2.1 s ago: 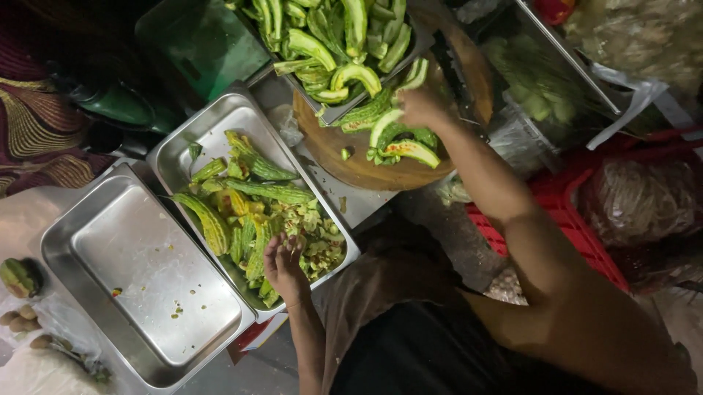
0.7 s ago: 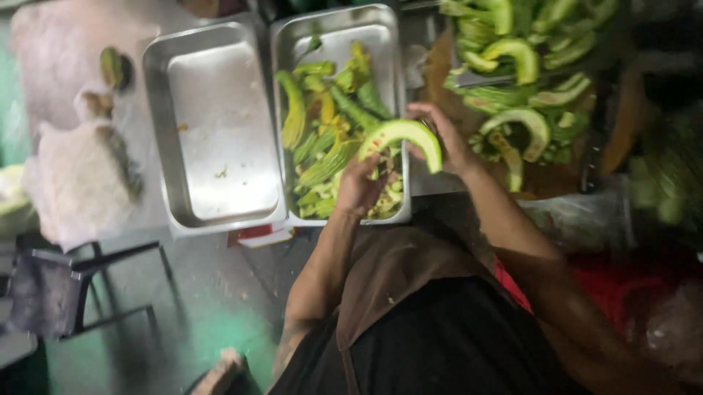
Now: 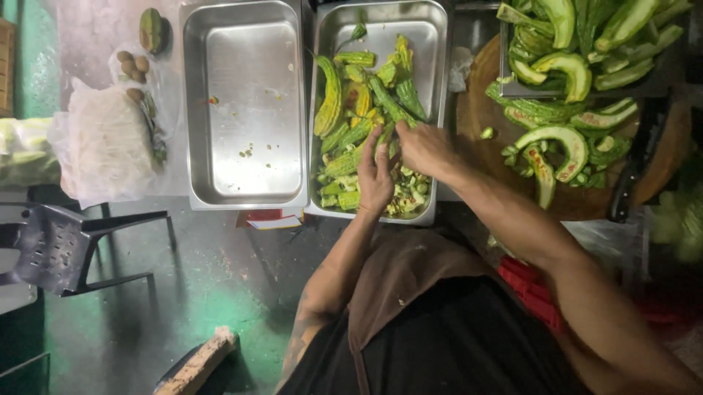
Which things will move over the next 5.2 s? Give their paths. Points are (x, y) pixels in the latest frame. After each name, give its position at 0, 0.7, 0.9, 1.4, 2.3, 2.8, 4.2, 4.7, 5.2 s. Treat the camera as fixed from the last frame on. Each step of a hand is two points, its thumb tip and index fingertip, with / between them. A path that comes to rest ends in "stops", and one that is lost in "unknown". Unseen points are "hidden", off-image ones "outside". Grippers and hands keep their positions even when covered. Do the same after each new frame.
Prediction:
long curved bitter gourd half: (388, 136) (397, 134) (388, 141) (387, 135) (401, 157) (404, 147) (381, 153) (400, 161) (383, 132)
left hand: (379, 147)/(378, 126) (370, 145)/(382, 130) (390, 156)/(376, 126) (370, 132)/(378, 116) (372, 133)/(400, 142) (369, 140)/(395, 138) (364, 134)/(367, 125) (369, 165)/(397, 148) (382, 162)/(378, 142)
right hand: (403, 145)/(401, 136) (395, 155)/(390, 152) (397, 144)/(401, 142) (396, 146)/(398, 139) (389, 191)/(380, 170) (395, 177)/(384, 159) (388, 160)/(389, 129) (395, 133)/(396, 118) (411, 140)/(401, 128)

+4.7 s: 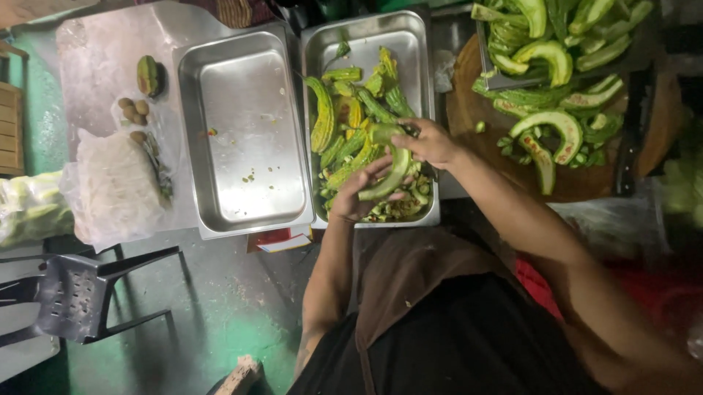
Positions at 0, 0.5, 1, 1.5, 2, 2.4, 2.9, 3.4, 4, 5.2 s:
long curved bitter gourd half: (397, 165) (377, 140) (387, 139) (402, 142) (392, 130) (397, 132) (404, 129) (415, 127) (394, 120) (384, 125)
metal spoon: (411, 131) hidden hidden hidden (474, 158) (400, 162) (395, 166) (399, 168) hidden (393, 182)
left hand: (367, 172)/(392, 153) (380, 169)/(373, 150) (387, 165)/(382, 146) (374, 156)/(396, 146) (392, 168)/(387, 133) (393, 172)/(389, 137) (389, 166)/(395, 136) (392, 145)/(403, 131) (382, 147)/(388, 136) (378, 145)/(383, 138)
right hand: (388, 139)/(388, 124) (405, 144)/(394, 134) (399, 165)/(398, 162) (408, 182)/(406, 164) (412, 158)/(410, 152) (411, 175)/(410, 162) (405, 178)/(405, 169) (410, 182)/(409, 173) (406, 186)/(397, 176) (403, 188)/(387, 165)

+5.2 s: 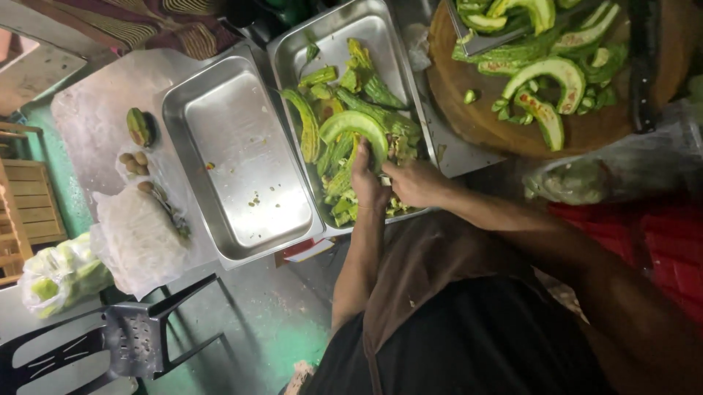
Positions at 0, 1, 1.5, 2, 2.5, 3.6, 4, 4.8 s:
long curved bitter gourd half: (362, 123) (331, 117) (483, 111) outside outside outside stops
short bitter gourd half with red seeds: (546, 117) (546, 117) (546, 117) (546, 117) (546, 117) (556, 119) (467, 114) (378, 153)
metal spoon: (386, 179) (403, 160) (498, 121) outside outside (637, 88) (544, 108) (389, 140)
left hand: (362, 145)/(367, 135) (351, 146)/(336, 134) (470, 154)/(475, 135) (482, 141)/(480, 135) (472, 149)/(472, 144) (551, 117)/(556, 97) (471, 126)/(453, 101) (357, 154)/(366, 144)
right hand: (396, 183)/(375, 164) (414, 175)/(397, 152) (472, 130)/(481, 109) outside outside (617, 90)/(620, 79) (494, 105)/(495, 92) (402, 149)/(397, 140)

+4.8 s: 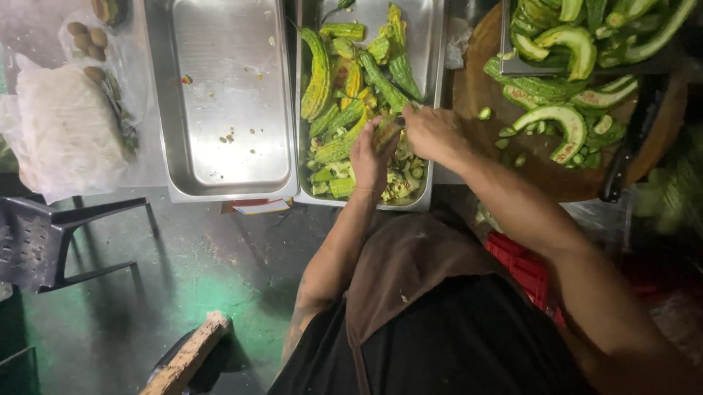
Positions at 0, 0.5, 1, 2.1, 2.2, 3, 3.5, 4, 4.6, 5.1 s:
short bitter gourd half with red seeds: (388, 129) (406, 119) (410, 118) (364, 119) (367, 123) (376, 141) (364, 141) (378, 125) (385, 117) (392, 111)
metal spoon: (401, 121) hidden hidden (398, 123) (389, 120) (386, 125) (391, 121) (457, 157) (470, 152) (459, 158)
left hand: (371, 123)/(382, 116) (378, 124)/(387, 107) (370, 110)/(383, 104) (372, 139)/(372, 131) (380, 142)/(376, 137) (381, 165)/(370, 148) (354, 140)/(372, 146) (367, 129)/(371, 115) (380, 138)/(376, 126) (363, 129)/(377, 123)
right hand: (410, 134)/(409, 124) (395, 149)/(392, 137) (391, 150)/(382, 139) (396, 125)/(395, 116) (386, 132)/(387, 113) (383, 136)/(383, 126) (389, 134)/(390, 105) (392, 152)/(387, 141) (404, 138)/(402, 130) (399, 139)/(394, 136)

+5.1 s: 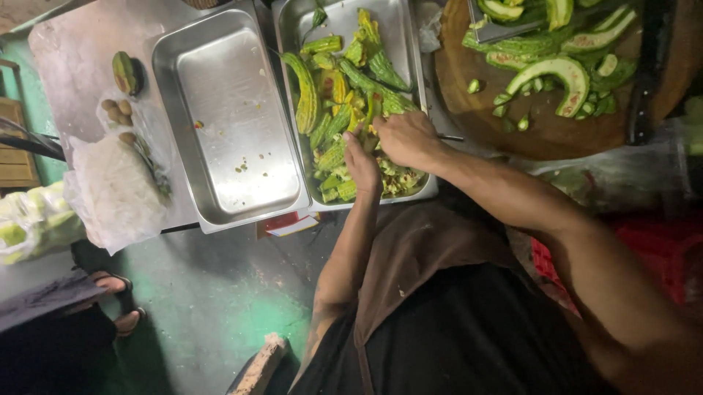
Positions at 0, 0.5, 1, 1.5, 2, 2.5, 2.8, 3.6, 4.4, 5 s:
short bitter gourd half with red seeds: (371, 110) (385, 106) (371, 109) (341, 125) (346, 131) (444, 76) outside outside hidden hidden
C-shaped bitter gourd half: (564, 68) (564, 68) (564, 68) (564, 68) (564, 68) (564, 68) (564, 68) (564, 68) (567, 89) (547, 82)
metal spoon: (448, 138) (411, 145) (374, 152) (377, 134) (392, 105) (474, 153) (532, 159) (610, 166) (583, 153) (531, 163)
left hand: (346, 133)/(362, 124) (350, 127)/(369, 112) (340, 117)/(362, 109) (329, 140)/(331, 131) (335, 148)/(334, 136) (432, 87)/(428, 78) (585, 9)/outside outside (585, 93)/(598, 77) (547, 101)/(558, 65)
right hand: (385, 134)/(381, 133) (385, 148)/(375, 142) (383, 151)/(374, 142) (374, 140)/(385, 134) (388, 113)/(389, 98) (470, 165)/(473, 150) (525, 179)/(528, 160) (609, 175)/(602, 159) (580, 162)/(581, 151) (532, 168)/(527, 173)

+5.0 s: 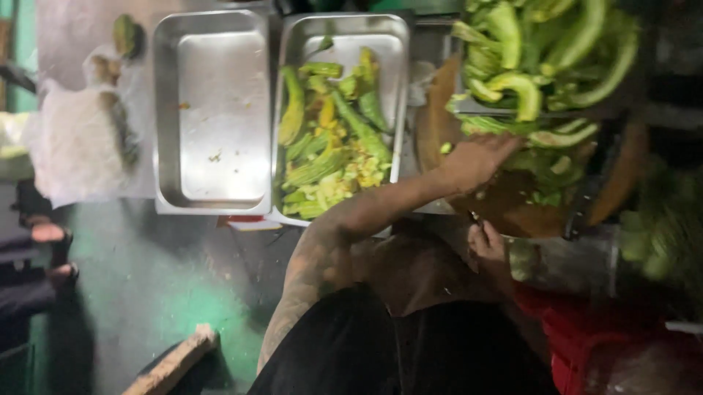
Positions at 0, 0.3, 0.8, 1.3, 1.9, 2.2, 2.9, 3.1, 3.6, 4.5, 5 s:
C-shaped bitter gourd half: (507, 151) (365, 124) (332, 151) (351, 147) (359, 137) (379, 145) (353, 126) (368, 137) (358, 129) (357, 133) (345, 120)
metal spoon: (476, 219) (434, 186) (353, 161) (363, 167) hidden hidden hidden hidden hidden (363, 176) (355, 185)
left hand: (499, 168)/(514, 140) (374, 141)/(359, 124) (331, 157)/(325, 148) (338, 168)/(338, 159) (334, 170)/(340, 144) (343, 170)/(357, 156) (336, 166)/(347, 138) (347, 170)/(354, 140) (347, 157)/(357, 150) (351, 157)/(353, 146) (320, 161)/(320, 138)
right hand: (475, 224)/(471, 227) (437, 190)/(440, 177) (361, 167)/(361, 164) (369, 181)/(370, 170) (362, 184)/(361, 173) (355, 197)/(350, 183) (360, 189)/(355, 173) (363, 184)/(366, 174) (351, 196)/(341, 176) (354, 199)/(345, 186) (361, 191)/(366, 185)

